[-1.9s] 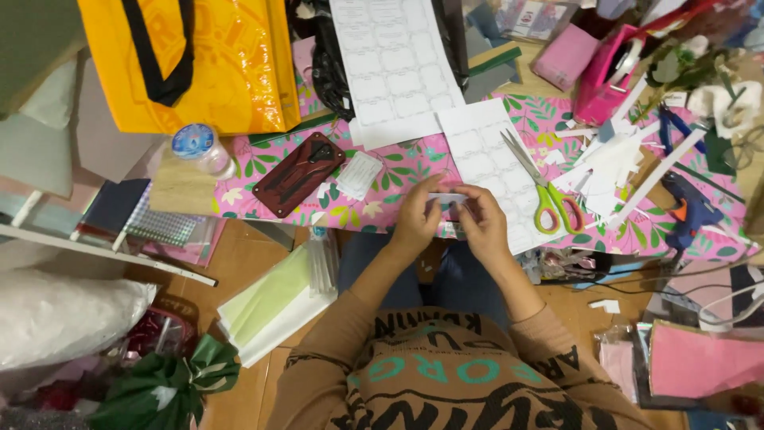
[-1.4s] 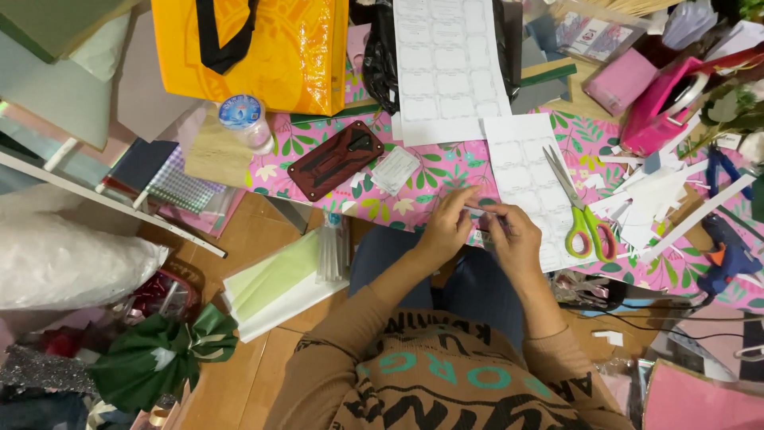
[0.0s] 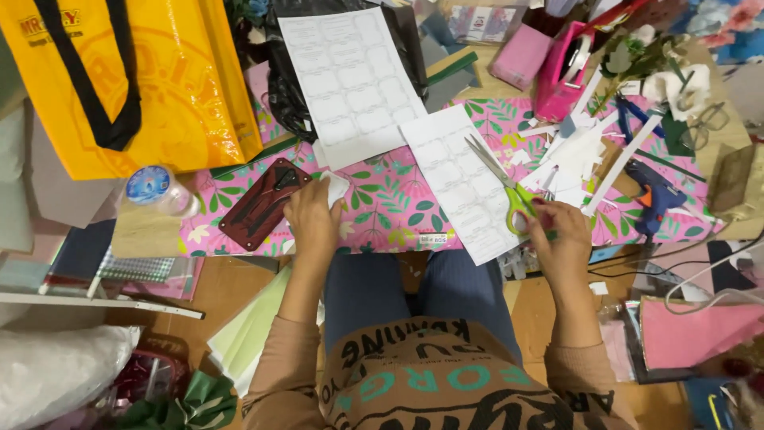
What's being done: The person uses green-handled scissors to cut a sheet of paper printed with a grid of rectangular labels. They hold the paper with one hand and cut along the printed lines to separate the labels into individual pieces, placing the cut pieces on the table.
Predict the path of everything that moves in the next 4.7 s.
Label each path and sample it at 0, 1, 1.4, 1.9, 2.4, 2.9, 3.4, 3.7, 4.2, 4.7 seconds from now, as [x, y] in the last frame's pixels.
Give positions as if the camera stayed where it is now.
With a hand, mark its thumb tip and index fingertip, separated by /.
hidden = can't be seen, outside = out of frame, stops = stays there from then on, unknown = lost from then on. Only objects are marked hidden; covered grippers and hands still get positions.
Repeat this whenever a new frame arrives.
green-handled scissors: [511, 191] [523, 195] [528, 245] [518, 283] [488, 296] [486, 296] [486, 298] [485, 298] [487, 292] [486, 288]
narrow printed label sheet: [460, 182] [465, 192] [453, 199] [453, 197] [430, 194] [429, 194] [430, 196] [429, 195] [437, 203] [435, 206]
left hand: [342, 203]/[328, 180] [466, 258]/[468, 268] [436, 264]/[439, 260] [476, 262]/[473, 260] [469, 255]/[462, 250] [473, 261]/[465, 255] [476, 261]/[467, 257] [477, 260]/[468, 257] [481, 274]/[473, 271] [479, 277]/[470, 276]
right hand: [530, 218]/[538, 208] [536, 223]/[551, 215] [537, 274]/[523, 268] [528, 317]/[509, 311] [504, 327]/[483, 322] [501, 327]/[479, 321] [497, 330]/[482, 327] [491, 329]/[478, 330] [498, 319]/[486, 323] [493, 312]/[483, 316]

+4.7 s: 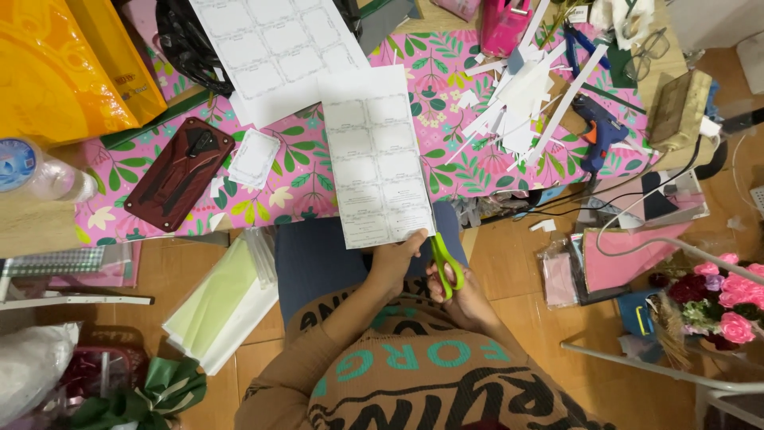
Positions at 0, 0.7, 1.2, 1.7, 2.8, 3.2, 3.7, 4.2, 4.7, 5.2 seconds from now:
green-handled scissors: [437, 239] [437, 228] [436, 221] [438, 215] [438, 214] [442, 207] [442, 198] [446, 197] [450, 183] [445, 218]
narrow printed label sheet: [376, 158] [377, 165] [379, 166] [386, 172] [385, 179] [390, 185] [393, 189] [397, 196] [384, 180] [356, 160]
thin white paper sliver: hidden hidden hidden hidden hidden hidden hidden hidden [436, 200] [416, 220]
left hand: [426, 230]/[418, 230] [428, 237]/[422, 240] [428, 239]/[421, 238] [426, 248]/[422, 243] [426, 256]/[422, 254] [430, 262]/[423, 256] [431, 268]/[424, 265] [438, 271]/[428, 275] [408, 259]/[402, 259] [331, 225]/[348, 215]
right hand: [443, 263]/[434, 269] [439, 245]/[428, 254] [437, 235]/[428, 248] [436, 223]/[431, 241] [434, 223]/[429, 239] [436, 207]/[422, 216] [438, 201]/[422, 208] [441, 196]/[424, 204] [456, 202]/[445, 214] [452, 245]/[441, 254]

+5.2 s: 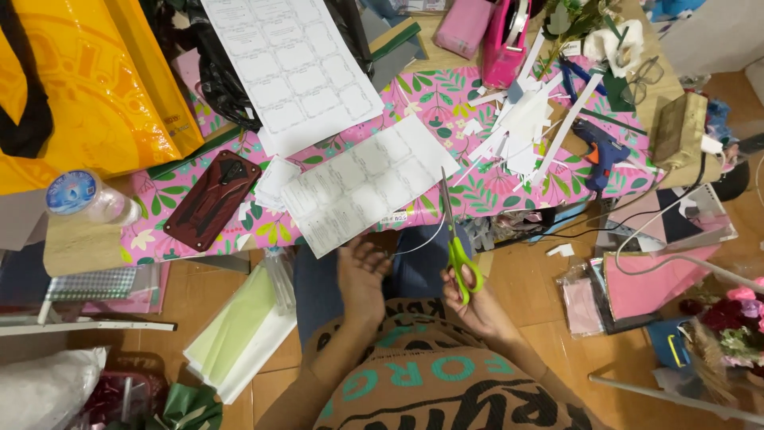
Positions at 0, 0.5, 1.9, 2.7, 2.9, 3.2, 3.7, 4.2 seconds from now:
green-handled scissors: [454, 239] [476, 264] [464, 250] [461, 250] [461, 247] [465, 240] stops
narrow printed label sheet: [368, 185] [388, 181] [395, 183] [392, 191] [392, 191] [395, 198] [394, 197] [401, 200]
thin white paper sliver: [426, 241] [450, 269] [427, 273] [438, 288] [431, 287] [417, 297] hidden hidden
left hand: [345, 246]/[361, 236] [438, 199]/[435, 200] [451, 203]/[429, 188] [447, 219]/[439, 229] [449, 217]/[440, 227] [454, 225]/[446, 228] [453, 228]/[446, 231] [460, 229]/[451, 238]
right hand: [461, 265]/[451, 274] [483, 291]/[475, 297] [470, 279]/[459, 283] [463, 276]/[455, 281] [465, 274]/[457, 279] [468, 264]/[458, 271] [465, 264]/[457, 272] [470, 259]/[460, 266]

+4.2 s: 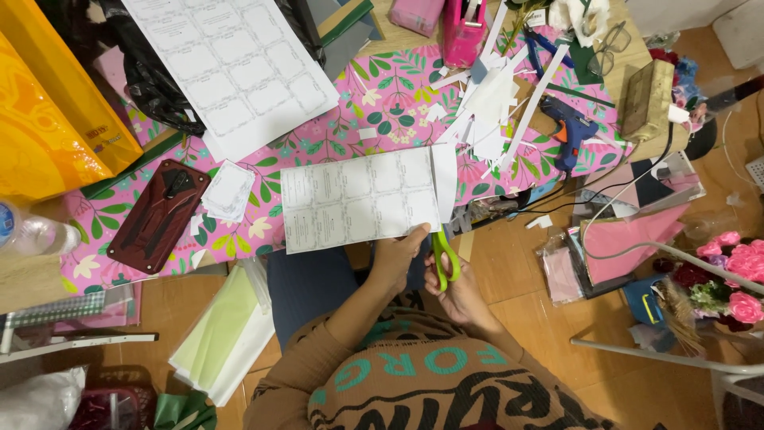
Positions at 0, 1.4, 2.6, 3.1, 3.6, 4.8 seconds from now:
green-handled scissors: [438, 231] [446, 219] [515, 100] [453, 206] [432, 238] [370, 266]
narrow printed label sheet: [363, 199] [367, 202] [431, 97] [319, 171] [306, 179] [314, 176]
wide blank paper offcut: [445, 182] [453, 181] hidden [496, 82] stops
left hand: [427, 225]/[419, 235] [433, 230]/[412, 209] [444, 151]/[434, 121] [325, 217]/[331, 221] [321, 245]/[322, 236] [343, 235]/[343, 231]
right hand: [442, 252]/[433, 260] [450, 245]/[441, 251] [543, 118]/[494, 126] [472, 235]/[450, 244] [450, 271]/[432, 275] [387, 294]/[374, 301]

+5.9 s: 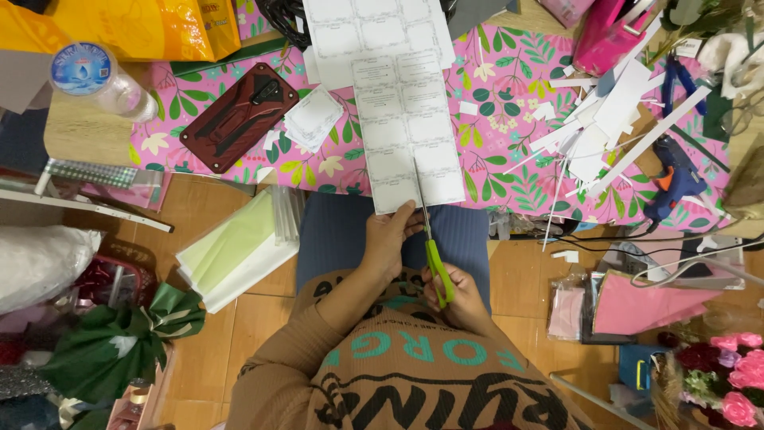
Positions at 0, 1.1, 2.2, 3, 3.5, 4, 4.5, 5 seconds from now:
green-handled scissors: [430, 241] [433, 233] [434, 227] [442, 220] [442, 214] [441, 213] [443, 205] [446, 200]
narrow printed label sheet: [407, 131] [419, 145] [421, 155] [428, 162] [428, 167] [429, 169] [431, 174] [430, 178]
left hand: [415, 202]/[413, 199] [426, 215]/[422, 213] [434, 223]/[428, 219] [437, 231]/[432, 224] [440, 236]/[435, 232] [439, 239]/[435, 238] [442, 243]/[437, 242] [442, 245]/[440, 260]
right hand: [433, 276]/[423, 280] [437, 262]/[425, 271] [437, 250]/[425, 261] [442, 240]/[430, 252] [444, 236]/[431, 249] [443, 234]/[432, 249] [443, 223]/[442, 242] [446, 222]/[441, 238]

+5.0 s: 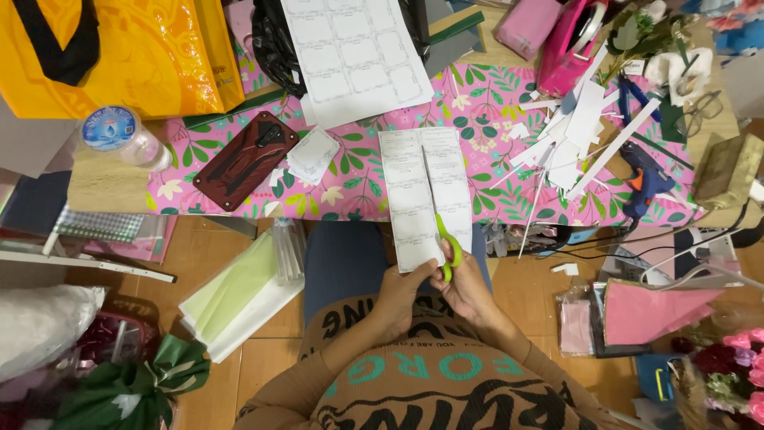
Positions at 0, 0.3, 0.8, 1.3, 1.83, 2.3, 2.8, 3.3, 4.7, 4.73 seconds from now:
green-handled scissors: [438, 217] [438, 217] [440, 212] [443, 205] [448, 199] [471, 160] [489, 91] [485, 89] [488, 101] [488, 103]
narrow printed label sheet: [420, 197] [420, 198] [424, 201] [424, 203] [427, 204] [446, 162] [467, 86] [462, 89] [425, 135] [422, 140]
single-column printed label strip: hidden hidden hidden hidden [463, 182] [485, 138] [504, 63] [502, 61] [512, 87] [512, 87]
left hand: [438, 257]/[438, 271] [442, 257]/[439, 270] [442, 261]/[442, 273] [444, 264]/[440, 269] [446, 263]/[442, 263] [462, 227]/[453, 224] [483, 142]/[468, 150] [476, 144]/[461, 149] [429, 172]/[420, 156] [425, 177]/[420, 158]
right hand: [440, 237]/[438, 253] [440, 238]/[439, 252] [441, 227]/[435, 244] [445, 217]/[432, 230] [448, 214]/[432, 223] [468, 171]/[451, 180] [485, 101]/[468, 112] [482, 97]/[466, 107] [511, 112]/[465, 127] [506, 115]/[462, 129]

